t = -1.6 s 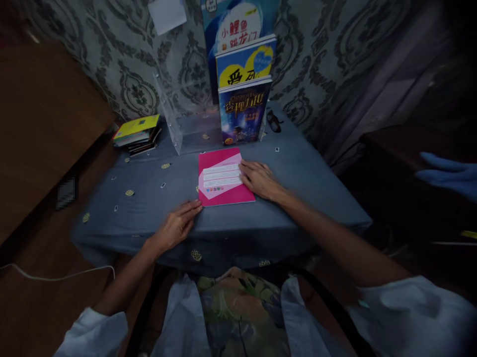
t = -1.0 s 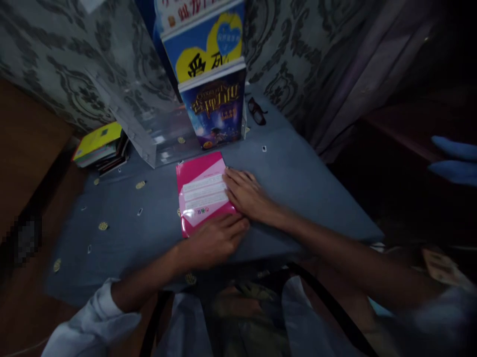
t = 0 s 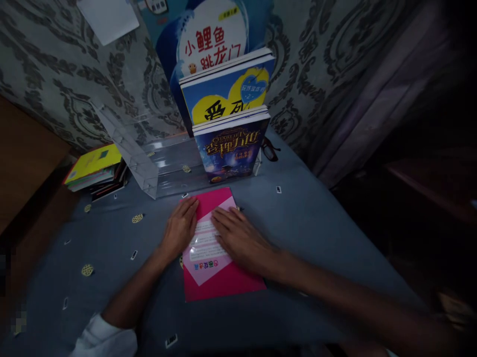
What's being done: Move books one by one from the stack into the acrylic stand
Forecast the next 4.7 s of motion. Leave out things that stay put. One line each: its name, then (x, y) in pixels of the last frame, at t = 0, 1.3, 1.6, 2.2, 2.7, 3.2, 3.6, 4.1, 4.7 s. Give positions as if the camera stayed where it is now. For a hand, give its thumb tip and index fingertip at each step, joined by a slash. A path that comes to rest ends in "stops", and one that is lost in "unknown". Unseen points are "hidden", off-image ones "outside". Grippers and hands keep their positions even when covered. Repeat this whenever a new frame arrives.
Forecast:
left hand: (194, 214)/(202, 201) (197, 214)/(198, 200) (202, 219)/(199, 199) (204, 222)/(201, 202) (204, 223)/(205, 209) (199, 219)/(191, 200) stops
right hand: (217, 234)/(207, 220) (220, 214)/(218, 193) (219, 213)/(217, 194) (219, 216)/(216, 199) (218, 217)/(212, 212) (197, 216)/(189, 205) (206, 211)/(201, 197) (217, 210)/(214, 193) (222, 210)/(217, 194)

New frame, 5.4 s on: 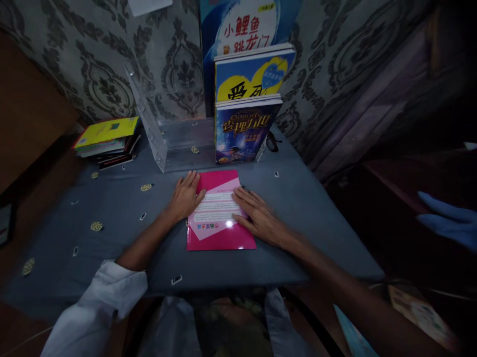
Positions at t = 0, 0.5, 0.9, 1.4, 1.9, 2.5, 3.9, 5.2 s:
pink children's book: (219, 208) (219, 208) (219, 216) (222, 237) (226, 261) (233, 230) (219, 206) (220, 207)
left hand: (204, 190)/(201, 176) (201, 213)/(203, 196) (203, 259)/(204, 221) (200, 294)/(204, 245) (191, 296)/(202, 265) (191, 231)/(197, 208) (194, 197)/(194, 189) (228, 180)/(241, 173)
right hand: (234, 215)/(228, 194) (233, 216)/(228, 195) (238, 222)/(228, 208) (246, 271)/(238, 236) (269, 292)/(248, 264) (265, 241)/(250, 219) (240, 196)/(239, 192) (237, 192)/(228, 184)

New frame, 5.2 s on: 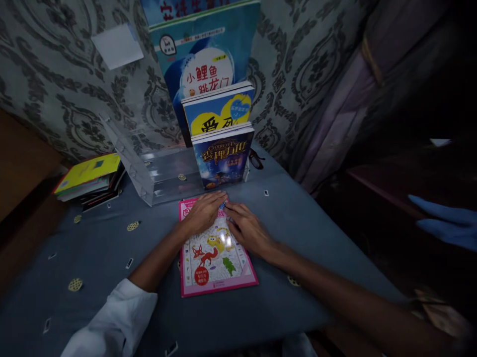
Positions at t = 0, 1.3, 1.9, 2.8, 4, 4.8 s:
left hand: (218, 207)/(230, 197) (233, 270)/(249, 260) (245, 290)/(249, 260) (233, 307)/(235, 276) (190, 306)/(194, 286) (193, 301)/(198, 282)
right hand: (228, 220)/(217, 212) (259, 295)/(238, 281) (254, 287)/(240, 281) (258, 287)/(240, 271) (183, 238)/(174, 230) (217, 205)/(209, 196)

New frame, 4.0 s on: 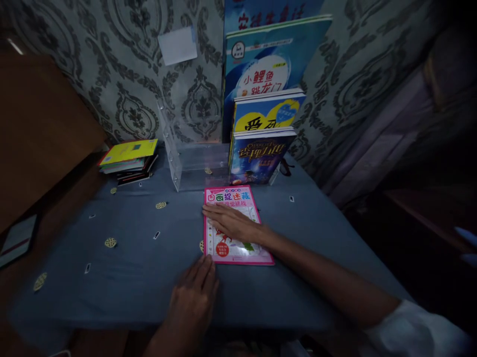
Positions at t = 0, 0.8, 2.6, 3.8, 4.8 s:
pink children's book: (234, 224) (234, 224) (237, 224) (253, 224) (244, 243)
left hand: (214, 278)/(217, 265) (215, 276)/(219, 263) (216, 210)/(212, 197) (235, 253)/(241, 227) (233, 265)/(242, 249)
right hand: (208, 223)/(199, 215) (242, 201)/(234, 191) (250, 213)/(246, 206) (284, 223)/(265, 217) (222, 217)/(216, 203)

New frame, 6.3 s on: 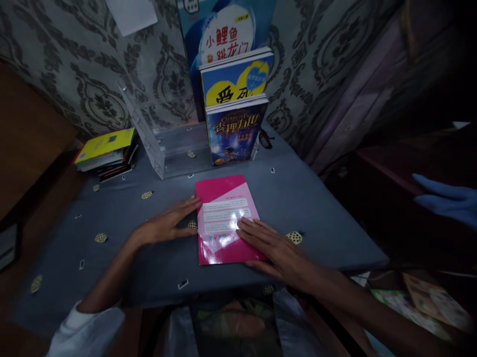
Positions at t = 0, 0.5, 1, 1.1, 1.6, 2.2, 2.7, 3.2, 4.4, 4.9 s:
left hand: (196, 229)/(203, 202) (204, 194)/(207, 184) (232, 188)/(238, 179) (236, 186)/(244, 178) (236, 188)/(248, 179) (246, 212)/(260, 204) (250, 238)/(267, 227) (250, 230)/(265, 220) (201, 254)/(221, 240) (196, 248)/(210, 237)
right hand: (246, 261)/(233, 231) (246, 226)/(239, 206) (239, 205)/(234, 189) (239, 204)/(234, 188) (243, 206)/(236, 190) (257, 236)/(248, 215) (266, 263)/(255, 241) (262, 235)/(262, 240) (249, 242)/(251, 247) (204, 222)/(195, 212)

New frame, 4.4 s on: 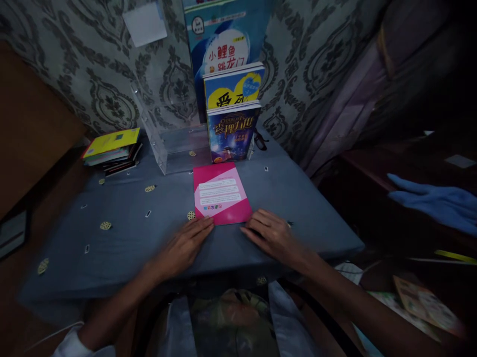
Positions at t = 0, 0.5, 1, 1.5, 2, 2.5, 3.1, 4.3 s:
pink children's book: (220, 193) (220, 193) (220, 193) (220, 193) (220, 193) (227, 218) (231, 228) (167, 81)
left hand: (200, 239)/(218, 226) (195, 233)/(208, 224) (198, 227)/(208, 220) (203, 188)/(206, 179) (202, 181)/(203, 171) (203, 201)/(207, 189) (203, 207)/(210, 200) (140, 114)/(137, 100)
right hand: (243, 227)/(245, 232) (203, 212)/(195, 203) (198, 181)/(194, 173) (227, 175)/(225, 166) (232, 184)/(227, 172) (249, 256)/(242, 217) (263, 245)/(250, 228) (193, 90)/(190, 101)

